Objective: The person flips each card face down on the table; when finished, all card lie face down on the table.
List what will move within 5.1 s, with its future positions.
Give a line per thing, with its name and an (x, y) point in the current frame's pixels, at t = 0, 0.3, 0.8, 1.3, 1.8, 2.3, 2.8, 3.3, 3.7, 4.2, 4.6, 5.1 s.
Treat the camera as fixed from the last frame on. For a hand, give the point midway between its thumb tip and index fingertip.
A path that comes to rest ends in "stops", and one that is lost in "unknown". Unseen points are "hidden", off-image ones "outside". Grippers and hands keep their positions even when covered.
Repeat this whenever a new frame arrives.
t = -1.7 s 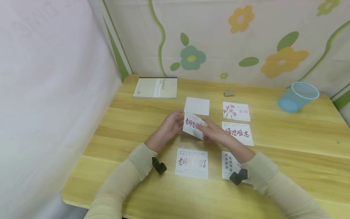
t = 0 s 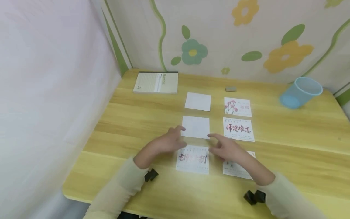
white card with red calligraphy: (193, 159) (193, 158) (200, 143) (195, 152) (195, 154) (195, 156) stops
white card with pink carnations: (238, 107) (238, 107) (238, 107) (238, 107) (238, 107) (238, 110) (235, 99) (240, 100) (238, 107) stops
white card with four large red characters: (238, 129) (238, 129) (238, 129) (238, 129) (238, 129) (238, 129) (238, 129) (238, 129) (238, 129) (238, 129) (240, 131) (240, 120)
left hand: (186, 136) (187, 141) (197, 140) (185, 150) (187, 148) (225, 95) (236, 95) (228, 99) (228, 103) (230, 101) (229, 113) (238, 117)
right hand: (208, 143) (204, 152) (210, 136) (204, 151) (206, 148) (249, 106) (241, 96) (253, 93) (247, 106) (251, 106) (246, 122) unknown

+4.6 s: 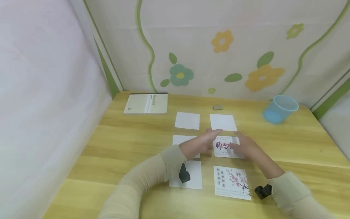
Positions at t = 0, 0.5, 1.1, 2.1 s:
white card with four large red characters: (227, 147) (226, 136) (229, 136) (225, 144)
left hand: (216, 129) (224, 132) (217, 136) (219, 144)

